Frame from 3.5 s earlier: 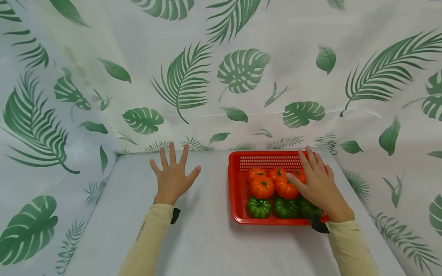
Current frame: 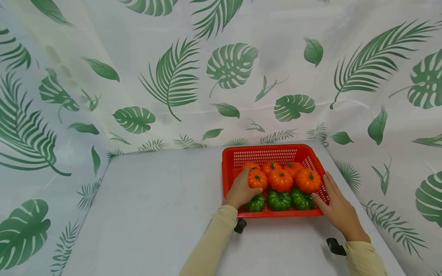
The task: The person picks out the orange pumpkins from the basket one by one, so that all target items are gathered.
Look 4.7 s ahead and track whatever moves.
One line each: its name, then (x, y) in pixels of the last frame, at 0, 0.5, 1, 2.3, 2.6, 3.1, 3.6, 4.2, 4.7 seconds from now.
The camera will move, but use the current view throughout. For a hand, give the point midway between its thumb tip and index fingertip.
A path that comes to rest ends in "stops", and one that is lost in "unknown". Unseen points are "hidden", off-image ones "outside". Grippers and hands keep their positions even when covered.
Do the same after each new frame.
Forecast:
orange pumpkin: (257, 180) (252, 173) (226, 160) (208, 173) stops
left hand: (264, 176) (259, 171) (234, 158) (214, 172) (215, 168) (216, 145) (244, 138) (285, 158) (289, 174)

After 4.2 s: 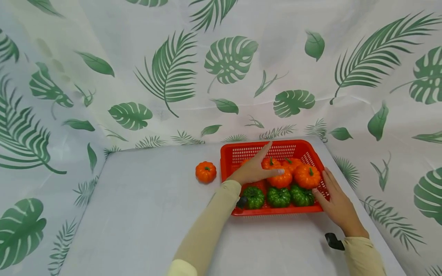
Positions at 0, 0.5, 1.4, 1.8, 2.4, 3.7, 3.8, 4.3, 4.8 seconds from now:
orange pumpkin: (280, 177) (280, 176) (268, 166) (239, 157) (204, 170) (207, 193) stops
left hand: (284, 155) (288, 171) (274, 163) (246, 155) (211, 168) (213, 189) (212, 186) (208, 160) (233, 146)

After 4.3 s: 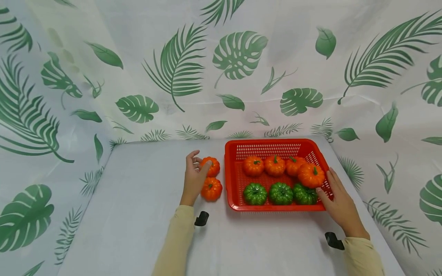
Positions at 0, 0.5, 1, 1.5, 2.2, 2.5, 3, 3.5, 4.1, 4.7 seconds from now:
orange pumpkin: (311, 176) (311, 176) (311, 176) (311, 176) (312, 175) (313, 176) (314, 179) (307, 175) (266, 153) (224, 148)
left hand: (213, 156) (239, 143) (269, 139) (297, 145) (319, 167) (320, 173) (319, 177) (313, 171) (270, 150) (229, 144)

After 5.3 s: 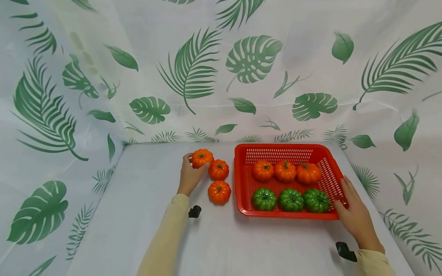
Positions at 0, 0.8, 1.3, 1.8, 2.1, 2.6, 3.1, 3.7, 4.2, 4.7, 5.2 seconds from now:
orange pumpkin: (202, 159) (197, 169) stops
orange pumpkin: (262, 170) (262, 170) (262, 170) (262, 170) (262, 170) (262, 170) (262, 170) (266, 168) (267, 164) (265, 159) (245, 159)
left hand: (208, 158) (203, 169) (203, 162) (216, 142) (232, 139) (256, 142) (276, 154) (272, 168) (274, 163) (273, 157) (254, 156)

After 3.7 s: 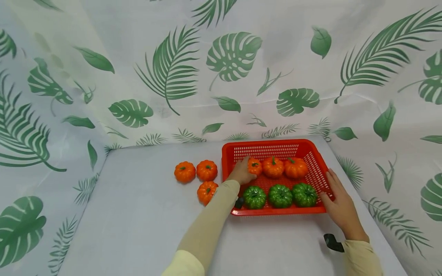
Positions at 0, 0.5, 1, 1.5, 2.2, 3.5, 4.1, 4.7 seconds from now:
orange pumpkin: (253, 166) (254, 162) (252, 158) (232, 158) (196, 175) (185, 193) stops
left hand: (260, 165) (262, 160) (260, 155) (241, 155) (206, 171) (192, 166) (233, 137) (274, 144)

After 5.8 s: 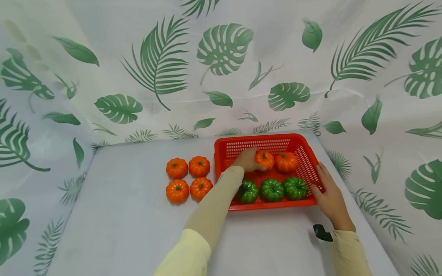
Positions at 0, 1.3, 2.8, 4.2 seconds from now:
orange pumpkin: (264, 159) (194, 142) (153, 171) (155, 172)
left hand: (270, 158) (201, 141) (158, 166) (267, 134)

